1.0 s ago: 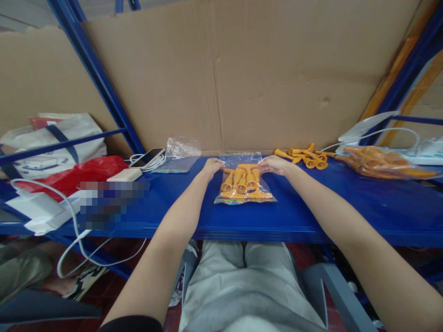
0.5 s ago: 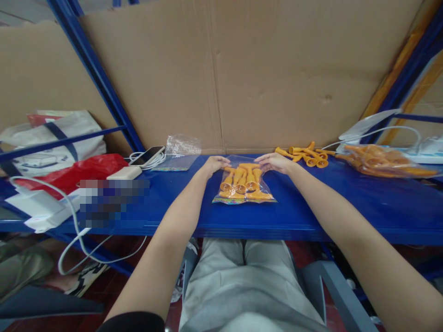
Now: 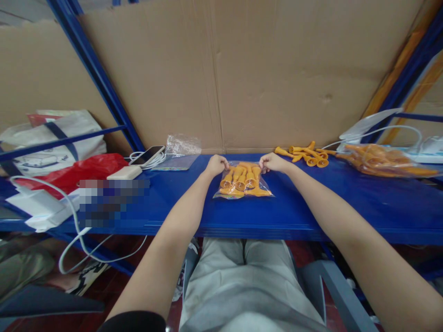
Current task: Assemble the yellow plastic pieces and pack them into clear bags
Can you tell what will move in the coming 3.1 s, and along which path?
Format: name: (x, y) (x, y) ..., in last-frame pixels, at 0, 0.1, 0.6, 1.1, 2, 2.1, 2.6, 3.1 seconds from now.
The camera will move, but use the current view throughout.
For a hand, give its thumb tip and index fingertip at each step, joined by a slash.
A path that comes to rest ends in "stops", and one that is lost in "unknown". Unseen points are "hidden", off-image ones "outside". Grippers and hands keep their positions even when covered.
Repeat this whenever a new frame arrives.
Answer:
right hand: (266, 168)/(261, 168) (266, 168)/(261, 169) (263, 166)/(259, 171) (259, 164)/(255, 166) (262, 167)/(257, 173) (262, 167)/(257, 173) (257, 163)/(255, 171) (248, 162)/(251, 159)

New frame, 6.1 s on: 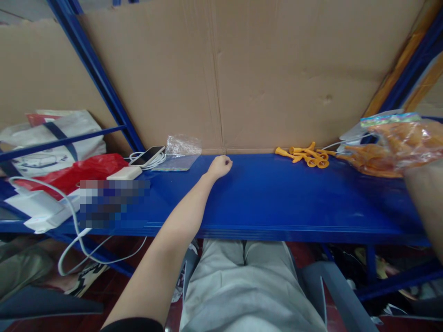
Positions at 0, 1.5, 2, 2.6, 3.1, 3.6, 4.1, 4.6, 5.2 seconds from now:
clear bag full of yellow plastic pieces: hidden hidden hidden (361, 148) (374, 150) stops
clear bag with colored header: (179, 154) (179, 154) (179, 154) (179, 154) (179, 154) (179, 154) (191, 156) (222, 154) (235, 155)
left hand: (229, 162)/(231, 166) (231, 163)/(232, 168) (232, 163)/(232, 168) (231, 163)/(232, 168) (216, 167)/(209, 159) (208, 165)/(198, 161) (213, 170)/(212, 166) (223, 175)/(233, 169) (221, 167)/(224, 164)

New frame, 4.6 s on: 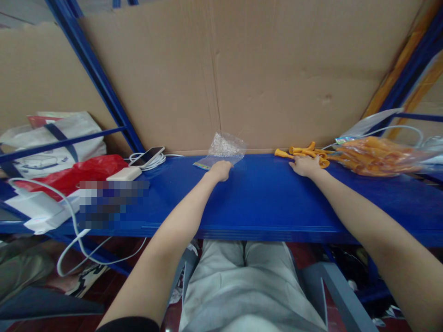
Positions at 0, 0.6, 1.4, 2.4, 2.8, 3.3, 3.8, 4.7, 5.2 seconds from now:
clear bag with colored header: (221, 154) (235, 156) (232, 159) (233, 160) (234, 161) (233, 160) (230, 160) (245, 162) (251, 161)
yellow plastic horn piece: (284, 155) (285, 156) (273, 167) (275, 151) (274, 161) (266, 163) (261, 163) (253, 163) (251, 162)
left hand: (223, 175)/(232, 169) (221, 168)/(223, 164) (221, 165)/(219, 165) (242, 172)/(250, 172) (242, 173)/(251, 173) (244, 172)/(253, 166) (247, 169)/(252, 166) (224, 156)/(226, 145) (225, 162)/(228, 163)
right hand: (290, 161)/(293, 159) (285, 155)/(291, 158) (275, 166)/(276, 161) (282, 154)/(284, 149) (283, 161)/(283, 157) (272, 164)/(273, 159) (267, 163)/(268, 159) (259, 166)/(263, 163) (259, 166)/(264, 164)

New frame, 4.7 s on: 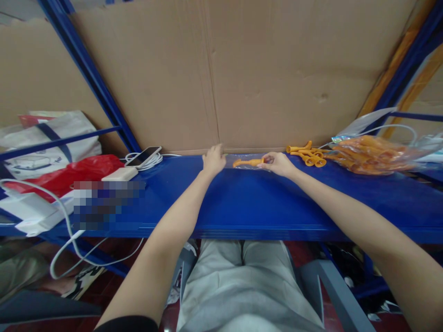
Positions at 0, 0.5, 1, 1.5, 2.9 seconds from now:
clear bag with colored header: (242, 161) (248, 160) (254, 165) (252, 166) (241, 163)
yellow plastic horn piece: (250, 162) (249, 161) (251, 164) (244, 165) (229, 163)
left hand: (221, 156)/(223, 145) (222, 162)/(225, 162) (225, 165)/(228, 164) (228, 165)/(232, 163) (218, 163)/(217, 163)
right hand: (256, 165)/(260, 162) (257, 165)/(262, 163) (257, 165)/(264, 163) (252, 170)/(260, 164) (274, 158)/(271, 160)

